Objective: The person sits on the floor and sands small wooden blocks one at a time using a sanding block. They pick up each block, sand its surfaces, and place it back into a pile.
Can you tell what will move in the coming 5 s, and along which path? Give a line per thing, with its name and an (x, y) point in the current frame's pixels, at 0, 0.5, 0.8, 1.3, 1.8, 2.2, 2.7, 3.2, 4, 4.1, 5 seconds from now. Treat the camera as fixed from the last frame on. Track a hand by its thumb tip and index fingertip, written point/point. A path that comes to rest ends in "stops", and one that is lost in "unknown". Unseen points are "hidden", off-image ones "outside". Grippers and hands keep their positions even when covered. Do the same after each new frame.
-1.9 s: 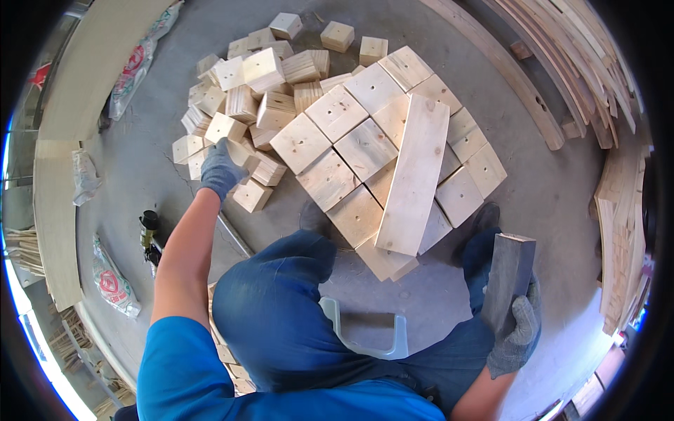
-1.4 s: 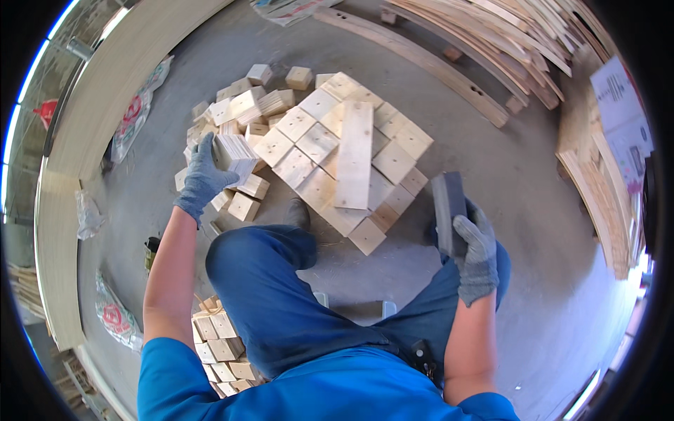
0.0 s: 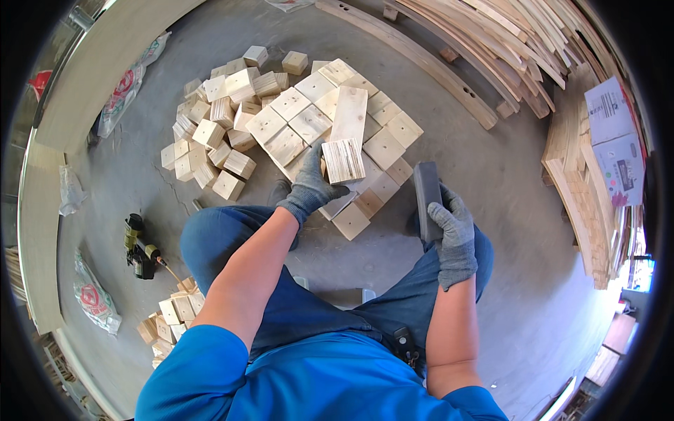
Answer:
dark gray sanding block: (429, 201) (421, 196) (392, 151) (355, 133) (379, 180) (371, 142) (378, 162) (362, 149) (354, 133) (359, 141) (371, 142)
left hand: (354, 191)/(331, 144) (362, 192)/(346, 149) stops
right hand: (431, 206)/(434, 186) (416, 201)/(431, 178) (387, 164)/(401, 135) (356, 153)/(355, 124) (385, 206)/(378, 172) (373, 163)/(371, 134) (383, 182)/(376, 156) (361, 172)/(360, 143) (354, 154)/(353, 126) (357, 163)/(358, 135) (365, 162)/(369, 133)

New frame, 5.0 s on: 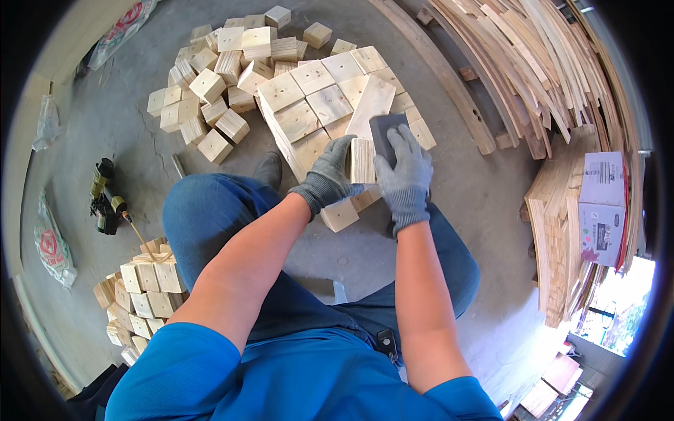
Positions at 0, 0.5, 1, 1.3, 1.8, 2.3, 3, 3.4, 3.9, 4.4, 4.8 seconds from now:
dark gray sanding block: (391, 142) (389, 176) (393, 165) (391, 200) (392, 132) (389, 186) (387, 194) (383, 137) (377, 187) (375, 128) (378, 185)
right hand: (379, 160)/(391, 133) (376, 197)/(389, 169) (380, 181)/(396, 150) (376, 219)/(390, 188) (382, 149)/(397, 121) (377, 204)/(390, 174) (372, 213)/(385, 182) (372, 156)/(382, 128) (363, 206)/(375, 177) (365, 144)/(374, 120) (366, 206)/(375, 176)

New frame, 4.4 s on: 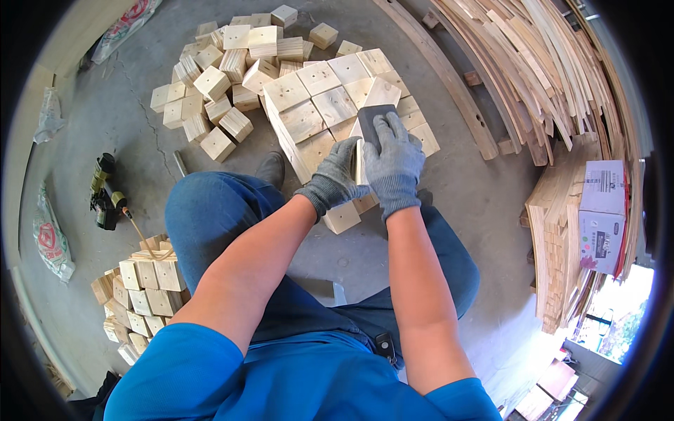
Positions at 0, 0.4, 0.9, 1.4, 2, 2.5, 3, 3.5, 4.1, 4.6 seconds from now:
small wooden block: (361, 163) (374, 155) (360, 163) (374, 155) (361, 163) (373, 159) (361, 164) (373, 158) (361, 163) (362, 164)
dark gray sanding block: (379, 131) (381, 188) (380, 146) (378, 190) (380, 132) (380, 200) (378, 130) (381, 198) (384, 153) (387, 163)
right hand: (369, 147)/(379, 122) (368, 208)/(378, 179) (371, 165)/(379, 137) (366, 211)/(377, 181) (370, 149)/(380, 123) (366, 221)/(378, 192) (368, 147)/(379, 122) (368, 221)/(379, 190) (372, 171)/(384, 142) (377, 181)/(388, 152)

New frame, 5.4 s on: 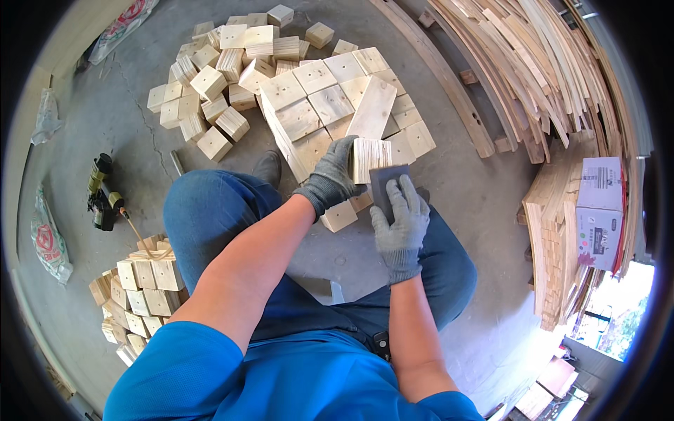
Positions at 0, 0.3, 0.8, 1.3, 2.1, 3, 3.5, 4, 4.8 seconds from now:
small wooden block: (370, 159) (368, 161) (372, 157) (365, 163) (360, 155) (364, 132) (361, 157) (355, 160) (359, 163)
dark gray sanding block: (391, 194) (394, 129) (381, 197) (383, 127) (448, 186) (448, 181) (445, 180) (443, 185) (384, 172)
left hand: (366, 186)/(356, 140) (369, 185)/(358, 140) (371, 182)/(359, 140) (369, 186)/(358, 139) (356, 183)/(346, 120) (352, 159)/(367, 106) (347, 184)/(370, 152) (344, 186)/(337, 127) (359, 189)/(353, 140)
right hand: (377, 211)/(391, 183) (385, 146)/(399, 121) (367, 218)/(380, 190) (375, 145)/(386, 120) (440, 192)/(457, 176) (437, 194)/(455, 176) (434, 192)/(451, 174) (431, 196)/(449, 178) (374, 190)/(384, 163)

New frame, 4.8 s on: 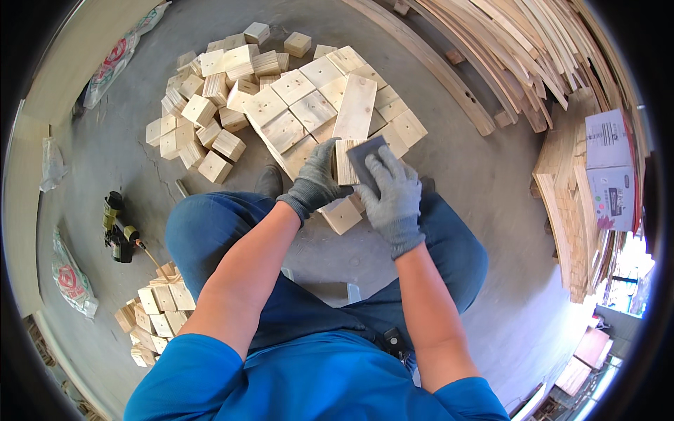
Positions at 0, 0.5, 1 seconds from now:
dark gray sanding block: (372, 167) (377, 163) (375, 143)
right hand: (364, 187)/(369, 158) (368, 183)/(377, 154) (364, 164)/(373, 134)

